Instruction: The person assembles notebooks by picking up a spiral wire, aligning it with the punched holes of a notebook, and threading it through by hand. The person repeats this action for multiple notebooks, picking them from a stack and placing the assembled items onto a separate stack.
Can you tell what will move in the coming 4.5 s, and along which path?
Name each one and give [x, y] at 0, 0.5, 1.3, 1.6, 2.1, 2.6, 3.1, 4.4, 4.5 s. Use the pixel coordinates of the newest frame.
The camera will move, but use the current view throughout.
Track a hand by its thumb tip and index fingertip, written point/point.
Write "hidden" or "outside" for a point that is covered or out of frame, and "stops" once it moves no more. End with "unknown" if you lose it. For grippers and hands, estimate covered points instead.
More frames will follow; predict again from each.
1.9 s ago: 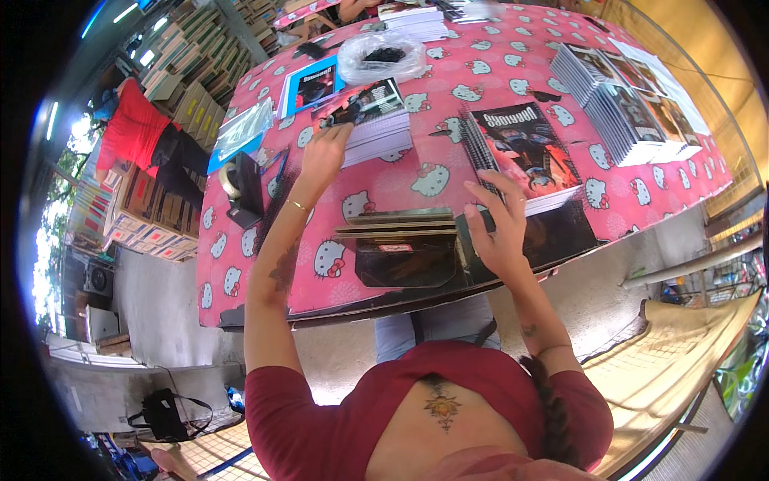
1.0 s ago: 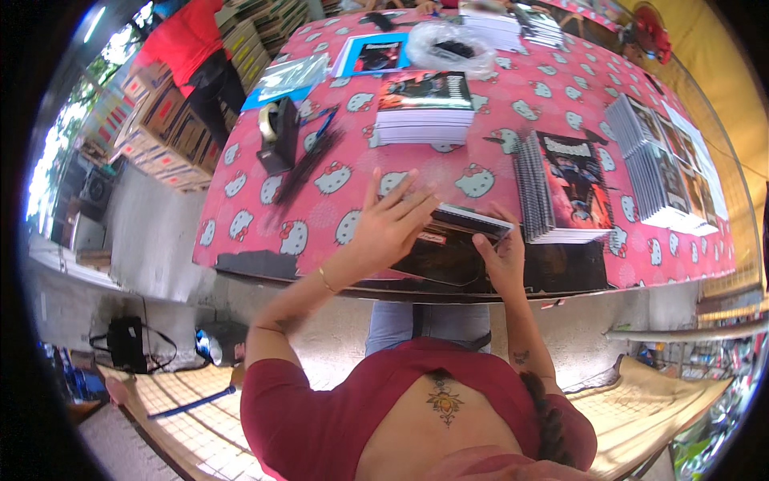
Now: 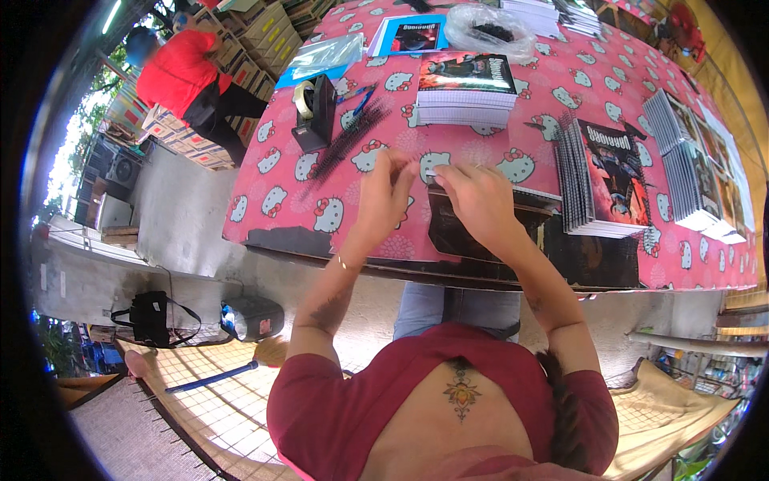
Warriors notebook: [519, 197] [511, 197] [455, 193] [467, 191] [486, 198] [497, 194] [510, 203] [503, 199] [503, 198]
black spiral wire: [406, 171] [413, 182] [370, 187] [387, 178] [420, 175] [438, 178] [485, 190] stops
left hand: [412, 171]/[412, 158] [415, 183]/[414, 177] [436, 190]/[436, 166] [466, 237]/[445, 187] [475, 233]/[471, 183] [498, 227]/[496, 173] [508, 220]/[517, 168] [516, 206]/[516, 189] [515, 204]/[515, 191]
right hand: [442, 186]/[442, 177] [440, 181]/[443, 176] [468, 187]/[468, 176] [467, 180]/[461, 171] [508, 199]/[505, 185] [505, 200]/[503, 168] [532, 210]/[540, 188] [530, 208]/[525, 201] [532, 208]/[527, 199]

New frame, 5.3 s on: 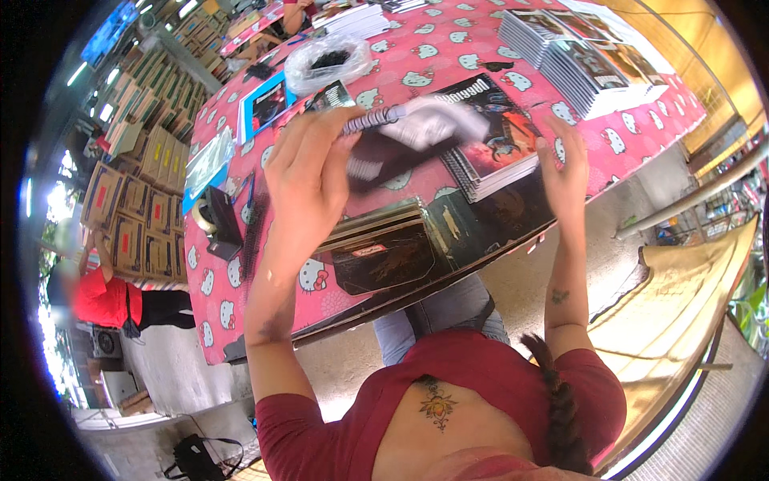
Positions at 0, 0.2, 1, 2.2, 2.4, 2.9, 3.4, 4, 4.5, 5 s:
Warriors notebook: [408, 142] [496, 96] [484, 121] [465, 124] stops
Warriors notebook: [327, 101] [327, 101] [327, 101] [327, 101] [306, 121] [399, 187] [380, 223] [387, 212] [397, 206] [393, 209]
black spiral wire: [370, 119] [441, 116] [440, 134] [427, 143] stops
black spiral wire: hidden hidden hidden hidden hidden hidden hidden [252, 234] [277, 227] [304, 260]
left hand: [350, 149]/[359, 122] [441, 139]/[466, 127] [467, 133]/[454, 135] [386, 120]/[373, 104] [310, 150]/[311, 135] [335, 189]/[336, 174] [351, 245]/[330, 213] [268, 227]/[260, 214] [283, 219]/[269, 204] [309, 247]/[310, 244]
right hand: [536, 142]/[540, 122] [536, 152]/[542, 127] [524, 88]/[514, 89] [517, 78]/[520, 54] [487, 105]/[483, 68] [420, 215]/[418, 191] [404, 227]/[408, 189] [409, 210]/[409, 180] [329, 242]/[321, 229] [321, 237]/[317, 230]

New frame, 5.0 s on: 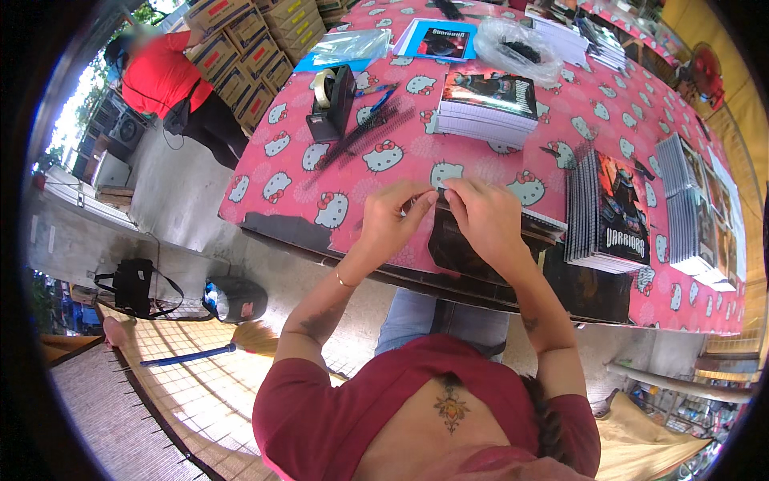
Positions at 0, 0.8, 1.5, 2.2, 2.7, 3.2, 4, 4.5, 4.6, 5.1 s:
Warriors notebook: [519, 220] [522, 219] [521, 218] [511, 216] [493, 212] [497, 208] [486, 208] [488, 211] [492, 212] [474, 205]
black spiral wire: [415, 200] [418, 186] [416, 196] [407, 186] [406, 184] [407, 186] [451, 188] [481, 198] [497, 202] [481, 198]
left hand: [431, 193]/[430, 190] [433, 186]/[429, 185] [431, 197]/[433, 189] [436, 199]/[442, 179] [447, 202]/[448, 182] [471, 225]/[449, 169] [473, 243]/[469, 187] [481, 264]/[490, 215] [486, 235]/[491, 182] [493, 248]/[502, 189]
right hand: [451, 195]/[452, 186] [447, 199]/[453, 191] [452, 197]/[454, 188] [458, 199]/[462, 184] [485, 205]/[488, 195] [490, 202]/[488, 194] [496, 210]/[494, 189] [513, 223]/[516, 212] [509, 221]/[512, 212] [507, 228]/[500, 213]

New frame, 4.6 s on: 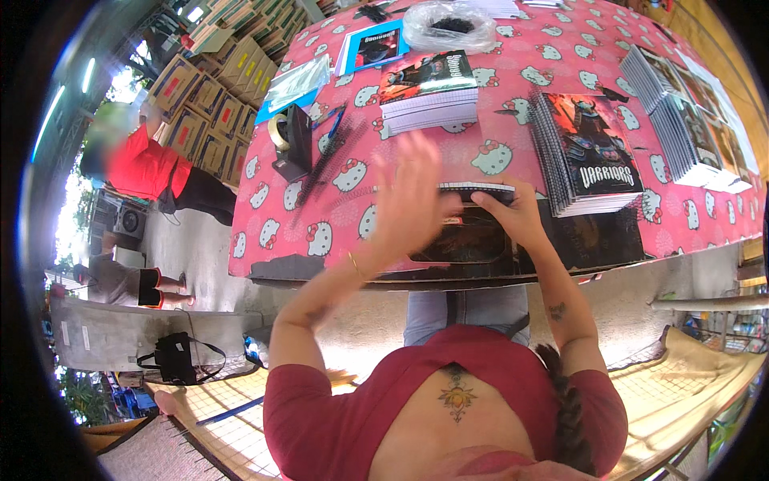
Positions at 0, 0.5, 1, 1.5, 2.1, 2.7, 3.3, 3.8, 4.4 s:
Warriors notebook: [454, 195] [434, 195] [425, 195] [425, 196] [409, 196] [610, 109] [615, 147] [592, 135] [592, 135]
Warriors notebook: [428, 76] [428, 76] [428, 76] [428, 76] [428, 76] [428, 76] [428, 76] [441, 76] [469, 170]
black spiral wire: [445, 185] [427, 188] [425, 188] [428, 191] [415, 190] [637, 74] [635, 145] [630, 138] [630, 138]
left hand: [459, 219]/[443, 167] [470, 229]/[456, 170] [483, 231]/[471, 174] [482, 212]/[470, 169] [474, 203]/[473, 194] [598, 58]/[602, 18] [600, 126]/[581, 89] [425, 99]/[424, 80] [412, 142]/[419, 132]
right hand: [476, 197]/[476, 188] [474, 205]/[465, 193] [470, 205]/[460, 193] [488, 204]/[481, 184] [489, 194]/[492, 185] [643, 138]/[634, 96] [589, 169]/[598, 156] [579, 174]/[583, 162] [490, 206]/[494, 185]

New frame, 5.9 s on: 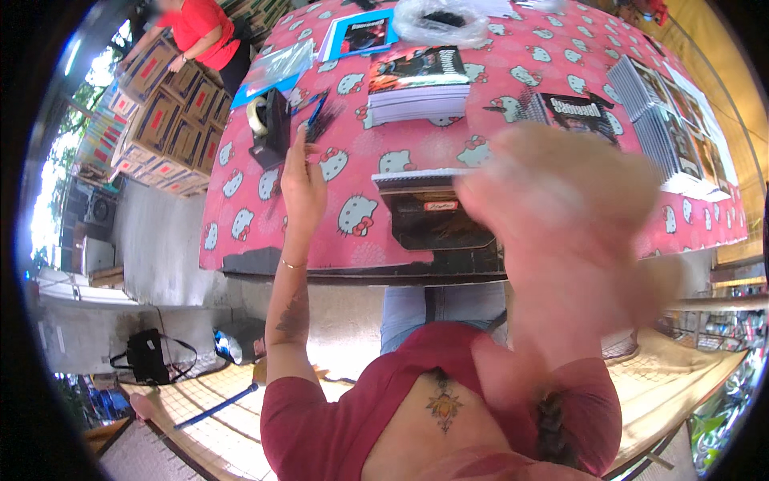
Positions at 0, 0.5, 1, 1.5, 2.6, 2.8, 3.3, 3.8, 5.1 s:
Warriors notebook: [427, 183] [474, 179] [472, 179] [468, 180] [428, 176] [432, 175] [454, 181] [447, 188] [410, 185]
black spiral wire: [300, 156] [360, 191] [363, 192] [334, 193] [345, 182] [357, 177] [393, 172] [435, 181] [415, 177]
left hand: [319, 157]/[315, 139] [371, 187]/[366, 173] [379, 187]/[372, 180] [386, 183]/[384, 162] [429, 199]/[396, 147] [433, 208]/[405, 156] [446, 199]/[426, 144] [465, 239]/[460, 188] [475, 230]/[464, 167]
right hand: [458, 334]/[460, 270] [395, 179]/[395, 170] [396, 178]/[396, 170] [397, 178]/[399, 166] [431, 174]/[427, 164] [432, 174]/[425, 161] [462, 180]/[452, 166] [524, 164]/[521, 144] [458, 197]/[449, 183]

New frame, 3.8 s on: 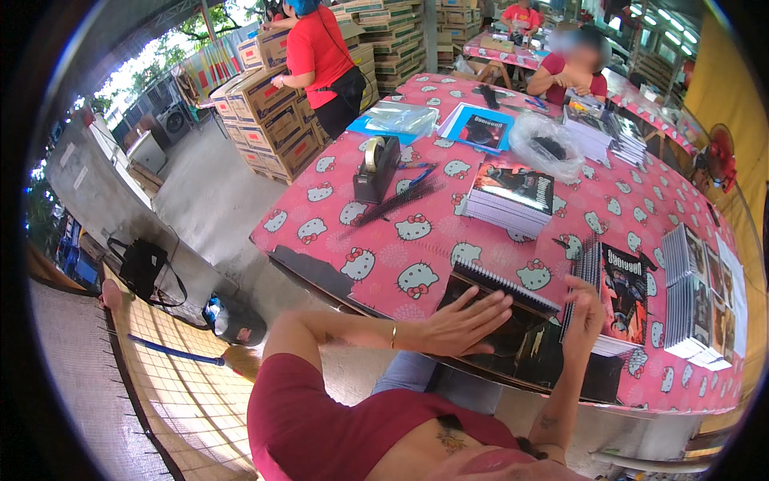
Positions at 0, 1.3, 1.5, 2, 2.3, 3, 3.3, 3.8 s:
Warriors notebook: [505, 290] [474, 275] [477, 276] [471, 272] [482, 279] [622, 295] stops
Warriors notebook: [513, 186] [513, 186] [513, 186] [513, 186] [513, 186] [513, 186] [513, 186] [548, 232]
black spiral wire: [499, 280] [482, 271] [489, 273] [484, 274] [486, 274] [594, 277] [598, 286] [598, 286]
left hand: [496, 336]/[512, 294] [507, 332]/[521, 280] [515, 326]/[526, 282] [518, 301]/[518, 289] [500, 295]/[512, 287] [585, 300]/[606, 302] [567, 249]/[584, 240] [537, 206]/[547, 197]
right hand: [567, 292]/[570, 277] [505, 302]/[503, 288] [504, 302]/[504, 286] [533, 304]/[531, 298] [528, 302]/[535, 296] [623, 347]/[642, 330] [642, 360]/[662, 347] [549, 296]/[584, 268]

